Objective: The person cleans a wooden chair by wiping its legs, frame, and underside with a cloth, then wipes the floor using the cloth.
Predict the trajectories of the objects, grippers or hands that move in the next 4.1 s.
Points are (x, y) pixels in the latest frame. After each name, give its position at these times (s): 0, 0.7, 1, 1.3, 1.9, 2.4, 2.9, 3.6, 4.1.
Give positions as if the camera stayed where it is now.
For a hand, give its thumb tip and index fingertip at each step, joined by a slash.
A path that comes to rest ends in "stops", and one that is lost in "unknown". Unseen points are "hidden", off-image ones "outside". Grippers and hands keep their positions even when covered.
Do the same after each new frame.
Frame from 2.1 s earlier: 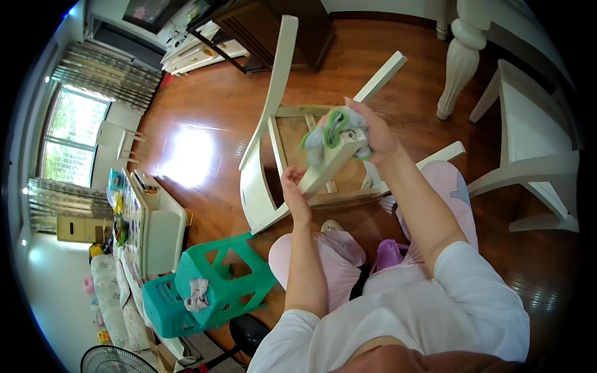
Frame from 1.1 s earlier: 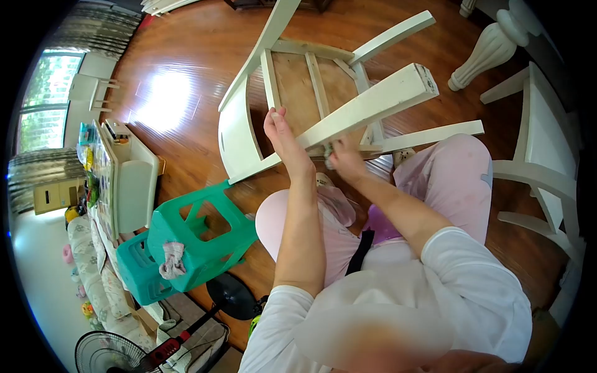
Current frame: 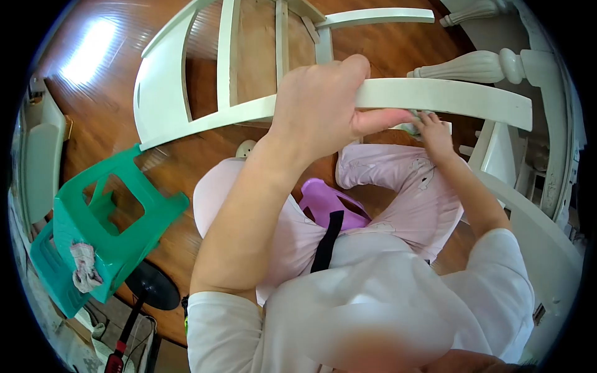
white wooden chair: (275, 61) (276, 60) (272, 61) (277, 64) (264, 75) (280, 63) (294, 55) (284, 57) (284, 59)
grey cloth with green trim: (414, 124) hidden hidden hidden hidden (378, 135) (373, 124) (398, 117) (420, 116)
right hand: (422, 133)/(416, 120) (369, 117)/(369, 110) (371, 126)/(369, 118) (365, 118)/(362, 110) (373, 125)/(368, 116) (392, 127)/(385, 119) (384, 123)/(379, 115) (397, 114)/(395, 110) (438, 120)/(437, 112)

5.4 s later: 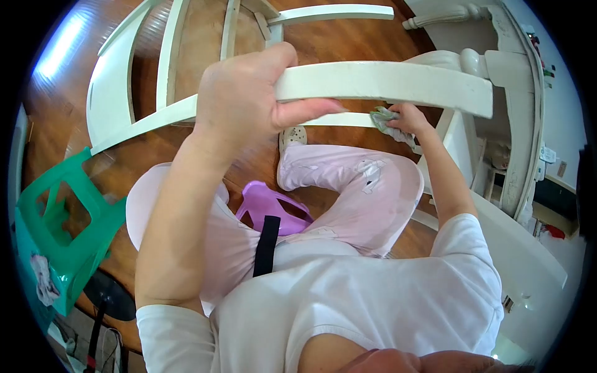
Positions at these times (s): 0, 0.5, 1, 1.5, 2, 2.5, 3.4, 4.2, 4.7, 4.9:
white wooden chair: (219, 51) (215, 48) (212, 54) (199, 55) (188, 78) (184, 89) (271, 54) (311, 59) (312, 65) (313, 66)
grey cloth with green trim: (390, 124) (323, 134) (388, 125) (364, 119) (338, 113) (359, 117) (394, 118) (385, 120) (388, 125) (373, 154)
left hand: (331, 109)/(289, 77) (328, 108)/(286, 73) (331, 113)/(286, 78) (336, 114)/(282, 77) (329, 102)/(280, 70) (338, 110)/(277, 81) (322, 91)/(284, 65) (276, 79)/(246, 55) (279, 67)/(243, 58) (280, 68)/(245, 56)
right hand: (389, 122)/(390, 110) (309, 112)/(315, 93) (381, 117)/(383, 92) (280, 119)/(278, 97) (347, 120)/(345, 107) (362, 117)/(362, 109) (400, 127)/(397, 111) (390, 114)/(391, 107) (394, 122)/(398, 115) (381, 145)/(384, 137)

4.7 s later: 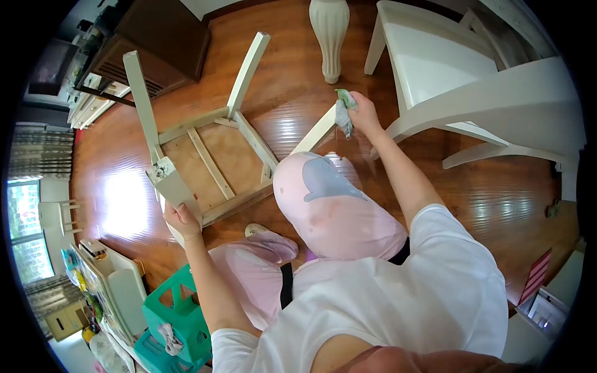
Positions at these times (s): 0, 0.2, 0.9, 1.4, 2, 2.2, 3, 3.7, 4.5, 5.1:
white wooden chair: (209, 165) (210, 165) (212, 161) (213, 158) (210, 156) (209, 159) (192, 172) (185, 174) (175, 177) (149, 190)
grey cloth with green trim: (344, 111) (366, 141) (353, 138) (346, 121) (344, 117) (338, 131) (333, 149) hidden hidden (265, 155)
left hand: (176, 201)/(184, 192) (176, 202)/(183, 191) (173, 199)/(182, 192) (176, 208)/(184, 193) (175, 206)/(185, 192) (173, 209)/(186, 193) (181, 203)/(180, 201) (157, 224)/(160, 213) (270, 172)/(258, 157) (259, 162)/(242, 163)
right hand: (346, 103)/(345, 94) (365, 128)/(363, 118) (352, 136)/(356, 128) (342, 129)/(346, 113) (352, 98)/(336, 97) (337, 113)/(324, 113) (320, 133)/(324, 127) (319, 156)/(322, 144) (293, 152)/(294, 139) (246, 170)/(245, 153)

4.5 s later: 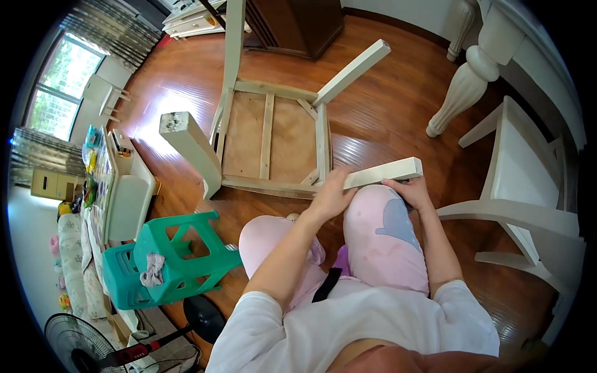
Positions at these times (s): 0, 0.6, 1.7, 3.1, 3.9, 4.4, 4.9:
white wooden chair: (267, 137) (245, 134) (287, 128) (302, 145) (268, 131) (255, 137) (240, 138)
grey cloth with green trim: hidden (381, 177) (331, 190) (377, 138) (386, 81) (445, 5) (431, 22)
left hand: (356, 187)/(354, 168) (358, 175)/(345, 167) (300, 210)/(307, 178) (317, 266)/(312, 237) (316, 251)/(316, 248) (314, 257)/(311, 245) (310, 313)/(312, 250)
right hand: (385, 182)/(389, 172) (360, 179)/(362, 163) (334, 168)/(327, 159) (336, 129)/(337, 127) (349, 88)/(351, 88) outside (414, 12)/outside

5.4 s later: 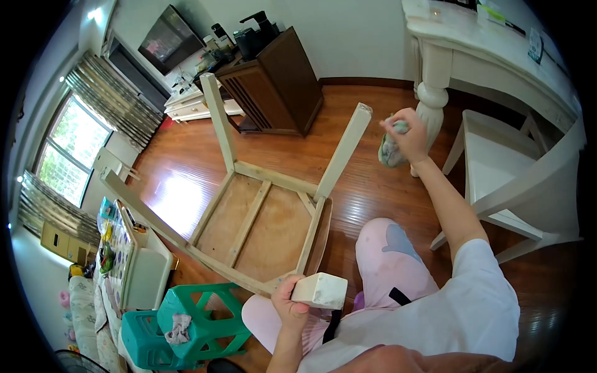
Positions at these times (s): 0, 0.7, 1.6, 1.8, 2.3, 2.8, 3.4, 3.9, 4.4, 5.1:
white wooden chair: (250, 224) (242, 222) (204, 226) (196, 222) (185, 215) (201, 222) (236, 226) (256, 207) (266, 199) (265, 205)
grey cloth with green trim: (393, 145) (378, 133) (417, 220) (413, 235) (420, 252) (424, 197) (398, 153) (387, 162) (396, 145) (396, 148)
left hand: (304, 308)/(306, 283) (301, 313)/(304, 287) outside/(261, 343) outside/(244, 353) outside outside/(275, 364) (345, 348)/(340, 320) (364, 166)/(360, 143) (388, 175)/(378, 151) (373, 172)/(374, 153)
right hand: (384, 124)/(394, 123) (366, 125)/(382, 122) (438, 190)/(433, 204) (426, 198)/(424, 210) (448, 226)/(439, 231) (452, 167)/(441, 173) (413, 119)/(413, 126) (399, 138)/(398, 143) (390, 138)/(389, 131) (395, 146)/(392, 140)

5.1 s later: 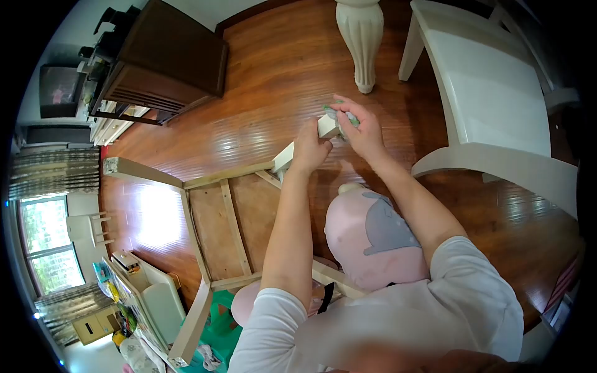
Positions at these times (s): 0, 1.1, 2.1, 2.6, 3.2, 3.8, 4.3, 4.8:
grey cloth with green trim: (342, 119) (338, 124) (368, 133) (363, 134) (361, 136) (342, 118) (363, 113) (359, 130)
right hand: (341, 117)/(335, 109) (335, 126)/(333, 114) (365, 130)/(365, 122) (356, 141)/(354, 127) (360, 141)/(359, 129) (336, 115)/(335, 112) (362, 108)/(363, 104) (361, 128)/(361, 121)

